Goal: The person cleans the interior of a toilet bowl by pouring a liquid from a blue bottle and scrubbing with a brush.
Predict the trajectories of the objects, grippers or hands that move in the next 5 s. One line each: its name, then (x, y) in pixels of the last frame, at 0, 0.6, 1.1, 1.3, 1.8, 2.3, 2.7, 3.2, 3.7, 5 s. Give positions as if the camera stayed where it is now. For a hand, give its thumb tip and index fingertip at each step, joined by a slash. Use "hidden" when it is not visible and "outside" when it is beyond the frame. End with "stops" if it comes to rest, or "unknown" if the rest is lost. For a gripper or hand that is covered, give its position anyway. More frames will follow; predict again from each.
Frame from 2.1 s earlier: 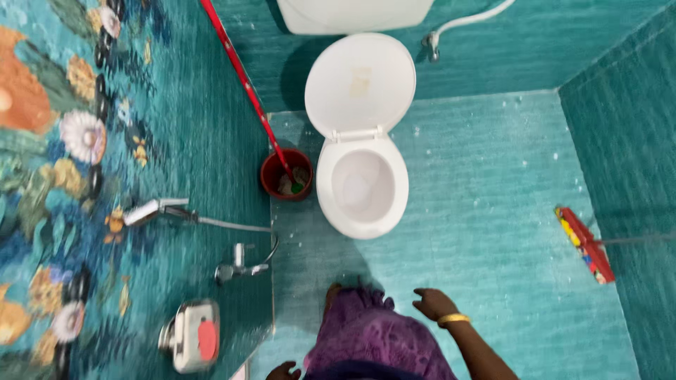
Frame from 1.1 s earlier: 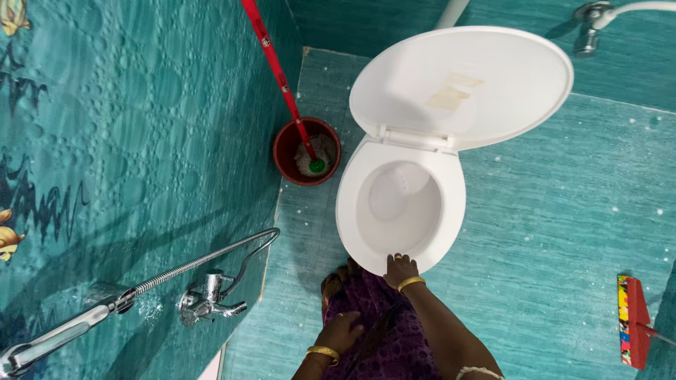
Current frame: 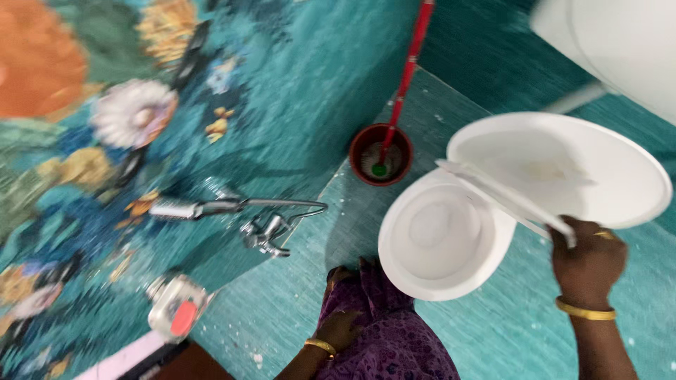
white toilet seat: (507, 201) (566, 165) (540, 140) (544, 140) (583, 175) stops
plastic bottle of blue cleaner: hidden hidden outside outside outside outside (635, 216) (551, 274) (551, 287) (554, 288)
left hand: (363, 328)/(362, 313) (356, 320)/(352, 306) (354, 310)/(352, 295) (354, 307)/(353, 291) (349, 298)/(348, 282) (351, 303)/(349, 282) (386, 301)/(387, 278) (376, 312)/(378, 292) (354, 324)/(355, 305) (329, 336)/(324, 324)
right hand: (554, 231)/(564, 224) (608, 171)/outside (573, 132)/(650, 100) (590, 138)/(661, 100) outside outside (564, 231)/outside (516, 285)/(569, 239) (520, 293)/(547, 242) (529, 288)/(531, 235)

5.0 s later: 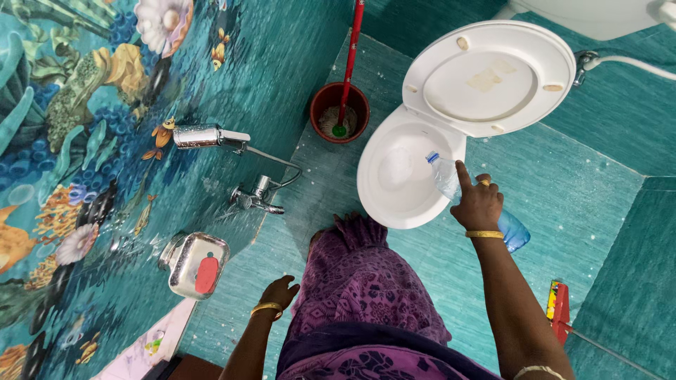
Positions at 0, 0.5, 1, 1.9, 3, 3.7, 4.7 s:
plastic bottle of blue cleaner: (478, 203) (480, 203) (478, 202) (475, 197) (474, 194) (476, 190) (541, 249)
left hand: (297, 287)/(291, 278) (289, 295)/(281, 289) (291, 294)/(284, 288) (289, 299)/(282, 293) (291, 298)/(284, 292) (292, 295)/(285, 289) (296, 290)/(289, 284)
right hand: (461, 208)/(459, 163) (464, 209)/(460, 163) (464, 208)/(454, 163) (461, 193)/(444, 160) (463, 193)/(441, 157) (465, 186)/(446, 150) (517, 247)/(517, 201)

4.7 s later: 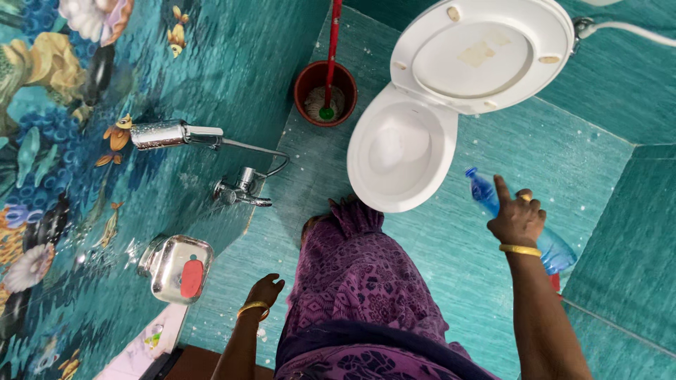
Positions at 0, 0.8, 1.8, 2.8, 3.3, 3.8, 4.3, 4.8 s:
plastic bottle of blue cleaner: (522, 223) (474, 209) outside hidden hidden outside hidden hidden
chrome handheld bidet sprayer: (174, 135) (174, 135) (174, 135) (174, 135) (174, 135) (73, 160) (155, 188) (364, 242)
left hand: (284, 280)/(277, 274) (281, 279)/(274, 273) (278, 261)/(270, 256) (265, 270)/(258, 262) (180, 147)/(114, 151) (142, 148)/(110, 152) (209, 197)/(187, 168) (374, 256)/(367, 245)
right hand: (500, 222)/(498, 176) (459, 211)/(447, 167) (556, 48)/outside unknown

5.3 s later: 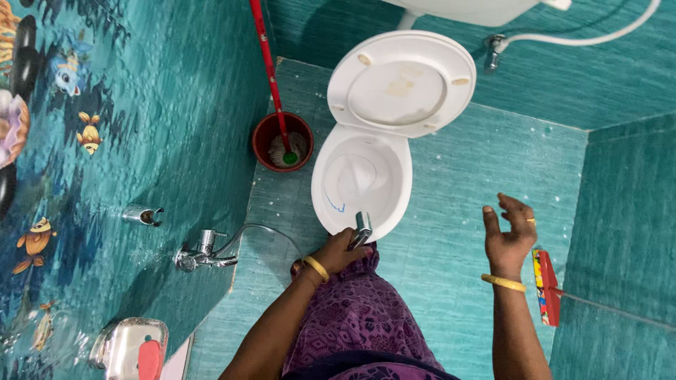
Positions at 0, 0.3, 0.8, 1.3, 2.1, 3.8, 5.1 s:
chrome handheld bidet sprayer: (360, 232) (377, 238) (358, 248) (324, 258) (341, 231) outside outside
left hand: (372, 251)/(356, 247) (385, 257)/(367, 250) (362, 268)/(344, 258) (330, 273)/(314, 268) (350, 250)/(339, 254) (50, 227)/(7, 232) (162, 289)/(124, 280)
right hand: (487, 208)/(499, 196) (485, 232)/(496, 221) (469, 231)/(479, 218) (479, 185)/(485, 173) (605, 46)/(613, 30) (508, 202)/(516, 191) (332, 251)/(328, 243)

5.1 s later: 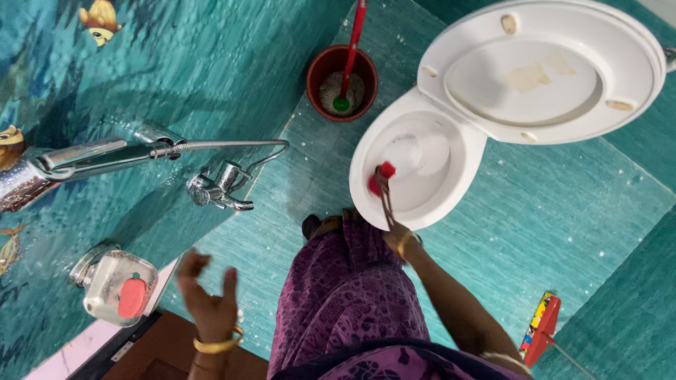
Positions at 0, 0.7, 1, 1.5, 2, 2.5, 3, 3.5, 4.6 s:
toilet brush with red bristles: (384, 194) (383, 187) (400, 156) (396, 164) (410, 201) (448, 157) (428, 190) (471, 159) (408, 187)
left hand: (234, 269)/(197, 252) (265, 314)/(252, 295) (265, 322)/(255, 306) (259, 318)/(249, 302) (253, 320)/(243, 307) (250, 320)/(241, 309) (253, 318)/(245, 308) stops
right hand: (388, 236)/(385, 224) (388, 223)/(390, 228) (394, 171)/(400, 175) (384, 196)/(379, 188) (417, 233)/(420, 227) (467, 184)/(470, 178) (447, 217)/(452, 207) (501, 182)/(498, 171) (421, 225)/(425, 227)

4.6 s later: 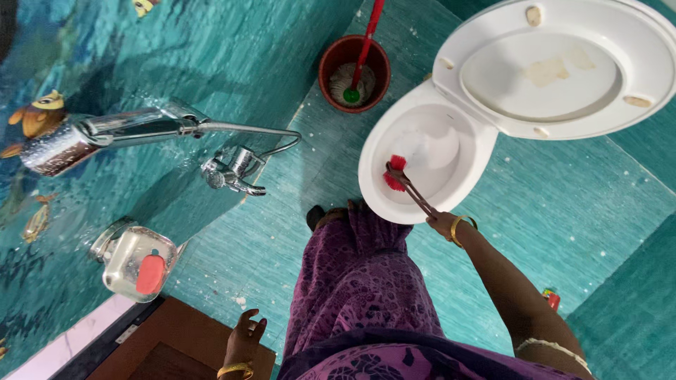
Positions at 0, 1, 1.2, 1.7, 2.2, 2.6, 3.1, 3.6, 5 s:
toilet brush with red bristles: (411, 191) (386, 192) (394, 168) (389, 189) (408, 154) (385, 191) (408, 153) (394, 199) (471, 195)
left hand: (265, 320)/(255, 312) (268, 315)/(258, 305) (267, 317)/(258, 307) (267, 320)/(258, 310) (262, 322)/(253, 312) (264, 322)/(254, 312) (262, 325)/(253, 315) (261, 324)/(252, 314) outside/(281, 372)
right hand: (426, 227)/(430, 229) (395, 221)/(400, 238) (404, 191)/(403, 201) (389, 212)/(393, 226) (411, 168)/(409, 176) (384, 214)/(386, 233) (408, 162)/(409, 171) (392, 232)/(401, 240) (493, 234)/(494, 206)

